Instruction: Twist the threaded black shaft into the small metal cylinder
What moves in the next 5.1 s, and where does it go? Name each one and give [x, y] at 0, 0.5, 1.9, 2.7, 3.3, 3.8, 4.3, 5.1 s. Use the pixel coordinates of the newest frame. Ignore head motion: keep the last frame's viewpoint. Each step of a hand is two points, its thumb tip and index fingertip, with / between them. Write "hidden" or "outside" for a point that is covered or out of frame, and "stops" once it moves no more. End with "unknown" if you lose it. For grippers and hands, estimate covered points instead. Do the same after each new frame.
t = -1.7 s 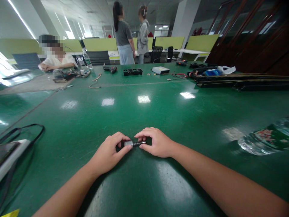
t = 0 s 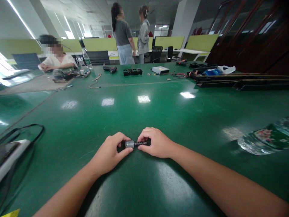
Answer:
threaded black shaft: [140, 143] [143, 142] [138, 142] [140, 144] [141, 141] [148, 135] [146, 137] [138, 141]
left hand: [131, 149]/[131, 145] [130, 147]/[130, 143] [130, 146]/[129, 142] [132, 148]/[132, 144] [130, 146]/[129, 142] [128, 143]/[127, 140] [129, 143]/[127, 140] [131, 145]/[130, 142]
right hand: [140, 148]/[139, 145] [141, 146]/[142, 144] [142, 146]/[136, 139] [141, 148]/[136, 146] [141, 146]/[139, 144] [146, 137]/[144, 136] [143, 141]/[140, 138] [140, 144]/[135, 140]

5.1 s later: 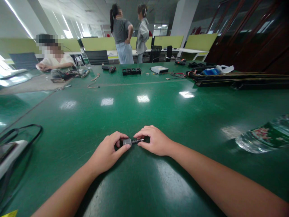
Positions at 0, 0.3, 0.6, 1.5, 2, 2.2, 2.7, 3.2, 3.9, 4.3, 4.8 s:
threaded black shaft: [137, 140] [138, 141] [138, 142] [139, 142] [140, 142] [139, 141] [143, 139] [145, 136] [137, 140] [138, 141] [139, 143]
right hand: [139, 144]/[134, 139] [138, 145]/[134, 142] [137, 146]/[133, 143] [138, 146]/[135, 143] [138, 148]/[136, 143] [137, 147]/[136, 143] [142, 142]/[141, 140] [143, 139]/[141, 137] [139, 145]/[135, 139] [137, 145]/[133, 142] [138, 147]/[134, 144]

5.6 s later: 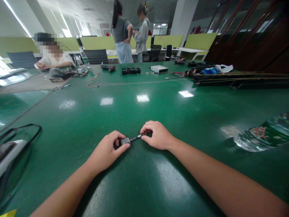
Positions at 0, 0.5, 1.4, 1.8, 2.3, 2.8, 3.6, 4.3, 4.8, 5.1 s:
threaded black shaft: [146, 134] [144, 135] [137, 142] [138, 142] [138, 142] [138, 142] [143, 142] [146, 138] [136, 141] [137, 141]
right hand: [143, 137]/[142, 136] [141, 139]/[140, 137] [137, 147]/[133, 142] [137, 146]/[133, 143] [136, 146]/[132, 144] [138, 146]/[134, 144] [142, 145]/[141, 143] [143, 142]/[142, 141] [140, 143]/[135, 138] [139, 145]/[135, 141]

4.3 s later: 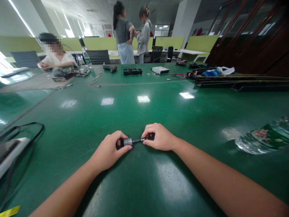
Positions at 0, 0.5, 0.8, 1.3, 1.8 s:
threaded black shaft: [148, 138] [137, 140] [138, 141] stops
right hand: [144, 142]/[143, 141] [141, 143]/[136, 138] [140, 145]/[137, 141] [138, 144]/[135, 142] [137, 147]/[134, 144]

